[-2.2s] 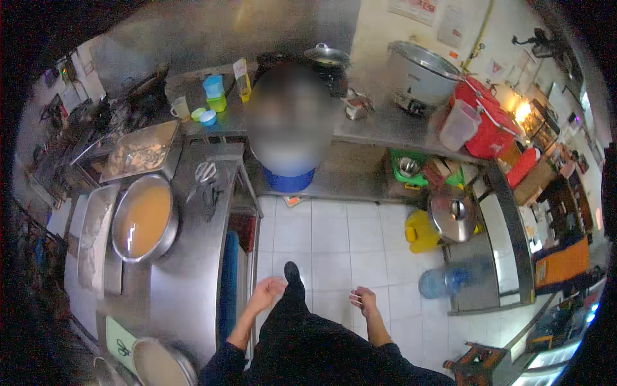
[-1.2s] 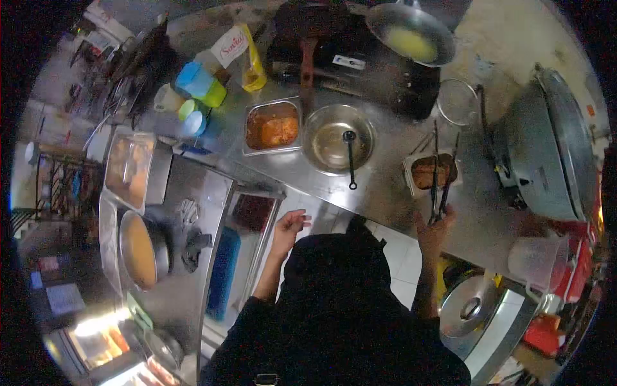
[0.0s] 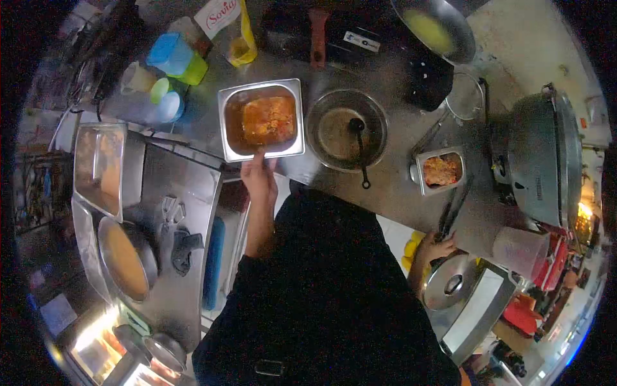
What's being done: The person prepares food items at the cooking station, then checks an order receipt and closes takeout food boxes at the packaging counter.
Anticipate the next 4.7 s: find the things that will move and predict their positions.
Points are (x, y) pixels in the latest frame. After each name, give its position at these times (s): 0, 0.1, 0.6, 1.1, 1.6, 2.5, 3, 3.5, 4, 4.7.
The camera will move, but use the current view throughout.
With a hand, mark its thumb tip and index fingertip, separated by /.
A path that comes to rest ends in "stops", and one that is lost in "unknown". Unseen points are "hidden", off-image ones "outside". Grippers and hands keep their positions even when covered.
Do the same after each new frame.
square steel food pan: (261, 120) (257, 120) (250, 120) (315, 116) (381, 141) (408, 151) (413, 151) (414, 144) (405, 126) (412, 125)
black long-handled spoon: (362, 152) (362, 152) (373, 139) (361, 146) (392, 174) (390, 187) (387, 177) (408, 189) (464, 198) (481, 192)
left hand: (261, 151)/(258, 148) (256, 152)/(251, 150) (238, 160)/(236, 165) (290, 147)/(290, 141) (352, 157)/(349, 152) (389, 178)/(386, 178) (393, 176)/(388, 177) (395, 168)/(395, 162) (391, 146)/(386, 147) (394, 147)/(390, 148)
right hand: (436, 229)/(455, 234) (422, 222)/(436, 218) (377, 153)/(382, 148) (379, 180)/(377, 167) (416, 199)/(410, 194) (416, 209)/(406, 201) (414, 206)/(405, 198) (428, 215)/(422, 206) (477, 226)/(474, 219) (501, 222)/(496, 215)

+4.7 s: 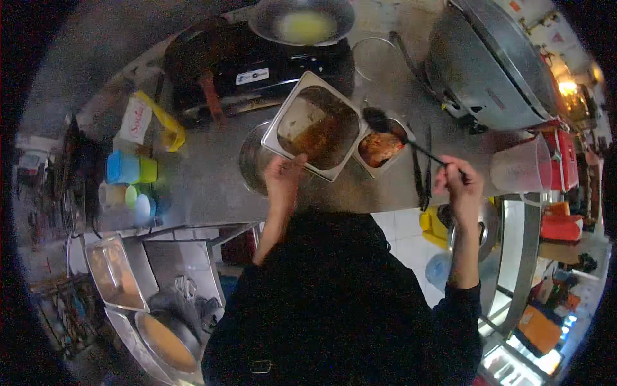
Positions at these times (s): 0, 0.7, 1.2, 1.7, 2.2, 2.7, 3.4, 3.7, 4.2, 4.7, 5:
square steel food pan: (314, 126) (320, 133) (323, 135) (325, 136) (305, 129) (308, 126) (316, 128) (309, 128) (314, 129) (315, 127) (319, 131)
black long-handled spoon: (415, 146) (344, 160) (312, 168) (326, 156) (416, 153) (426, 141) (341, 148) (313, 157) (275, 146) (281, 145) (302, 145)
right hand: (448, 165)/(439, 161) (373, 160)/(366, 159) (350, 181)/(342, 177) (369, 172)/(358, 169) (438, 177)/(435, 167) (453, 156)/(447, 152) (371, 148)/(363, 147) (346, 162)/(341, 162) (324, 159)/(318, 154) (329, 149)/(317, 148) (351, 155)/(338, 154)

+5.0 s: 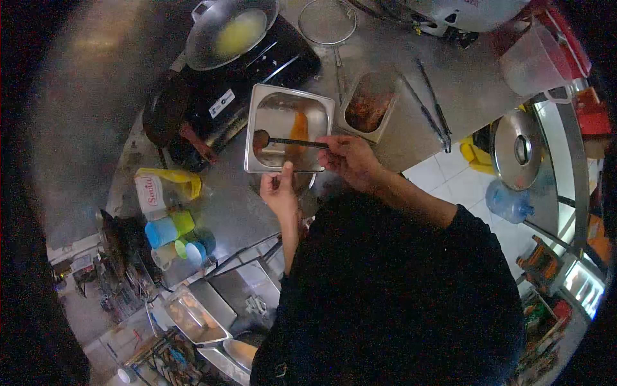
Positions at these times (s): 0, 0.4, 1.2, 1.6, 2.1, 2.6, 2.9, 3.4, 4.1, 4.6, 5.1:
square steel food pan: (290, 129) (300, 122) (274, 126) (248, 147) (267, 148) (221, 225) (229, 223) (223, 220) stops
small rectangular steel food pan: (369, 104) (369, 104) (369, 104) (369, 104) (369, 104) (369, 104) (364, 107) (323, 26) (226, 22) stops
black long-handled spoon: (294, 142) (293, 155) (353, 110) (404, 107) (319, 132) (226, 223) stops
left hand: (287, 165)/(285, 173) (294, 162)/(293, 170) (272, 161)/(268, 161) (250, 181)/(247, 181) (263, 187)/(261, 188) (230, 248)/(231, 241) (234, 240)/(237, 233) (243, 234)/(244, 227) (255, 230)/(256, 224) (253, 225)/(253, 225) (263, 221)/(261, 220)
right hand: (331, 138)/(319, 142) (317, 161)/(306, 158) (406, 121)/(393, 118) (435, 118)/(427, 114) (349, 144)/(342, 134) (400, 128)/(401, 127) (371, 128)/(376, 128) (361, 34)/(362, 38) (234, 15)/(239, 18) outside/(280, 3) (281, 89)/(288, 80)

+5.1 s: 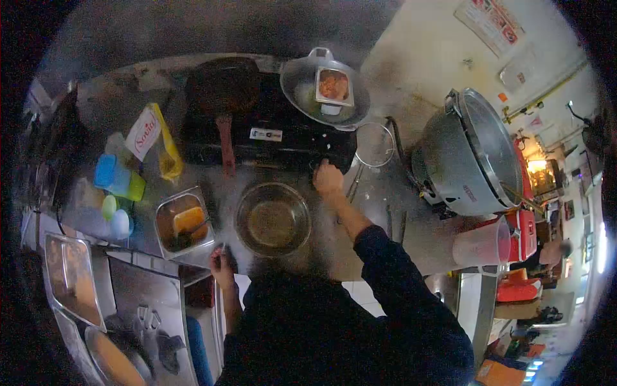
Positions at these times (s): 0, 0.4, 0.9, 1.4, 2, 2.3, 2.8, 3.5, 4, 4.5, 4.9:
square steel food pan: (184, 223) (184, 223) (184, 223) (184, 223) (184, 223) (184, 223) (184, 223) (179, 224) (224, 213) (247, 222) (201, 221)
round steel bowl: (273, 219) (273, 219) (273, 219) (273, 219) (318, 223) (372, 219) (380, 217) stops
left hand: (223, 254)/(221, 251) (223, 253)/(220, 248) (223, 253)/(219, 248) (226, 254)/(220, 248) (226, 253)/(220, 247) (227, 253)/(222, 245) (227, 252)/(222, 245) (187, 248)/(187, 247) (227, 246)/(224, 251) (238, 249)/(235, 252) (184, 260)/(190, 256)
right hand: (318, 168)/(325, 166) (318, 169)/(320, 168) (313, 173)/(316, 172) (306, 202)/(311, 204) (341, 243)/(341, 241) (381, 242)/(382, 242) (362, 255)/(355, 258) (358, 255)/(356, 255) stops

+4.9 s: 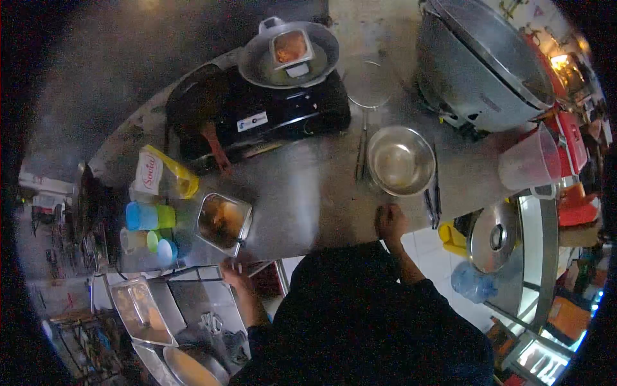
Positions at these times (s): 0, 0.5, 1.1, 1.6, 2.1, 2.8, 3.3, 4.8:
black stove knob: (311, 129) (311, 129) (311, 129) (311, 129) (311, 129) (328, 121) (311, 128) (311, 128)
left hand: (221, 262)/(226, 257) (214, 247)/(205, 248) (217, 236)/(203, 238) (217, 236)/(202, 239) (215, 238)/(199, 237) (209, 244)/(196, 240) (211, 243)/(198, 239) (220, 239)/(204, 238)
right hand: (385, 209)/(386, 210) (382, 208)/(385, 209) (386, 207)/(400, 200) (385, 206)/(399, 200) (381, 210)/(387, 203) (327, 121)/(335, 124) (342, 200)/(337, 197) (398, 205)/(414, 197)

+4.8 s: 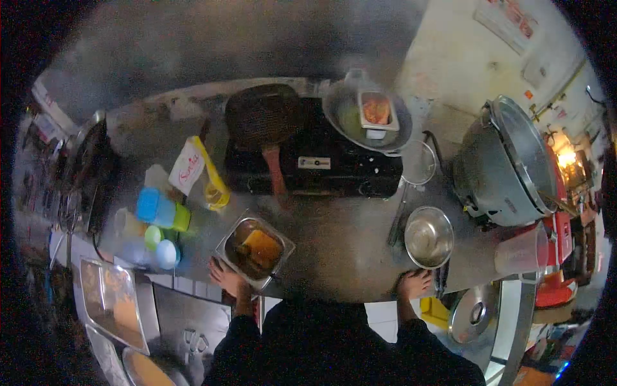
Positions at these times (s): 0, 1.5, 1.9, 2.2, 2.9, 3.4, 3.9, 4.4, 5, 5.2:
left hand: (236, 264)/(219, 257) (237, 262)/(218, 258) (237, 261)/(218, 256) (238, 260)/(218, 257) (228, 268)/(214, 259) (228, 267)/(214, 260) (235, 265)/(218, 260) (222, 284)/(211, 279) (337, 374)/(333, 372) (340, 375)/(336, 374)
right hand: (414, 273)/(429, 269) (414, 273)/(428, 270) (415, 274)/(429, 270) (415, 273)/(428, 269) (412, 263)/(420, 256) (408, 263)/(416, 255) (416, 271)/(427, 268) (385, 276)/(393, 266) (299, 323)/(306, 318) (298, 349)/(301, 346)

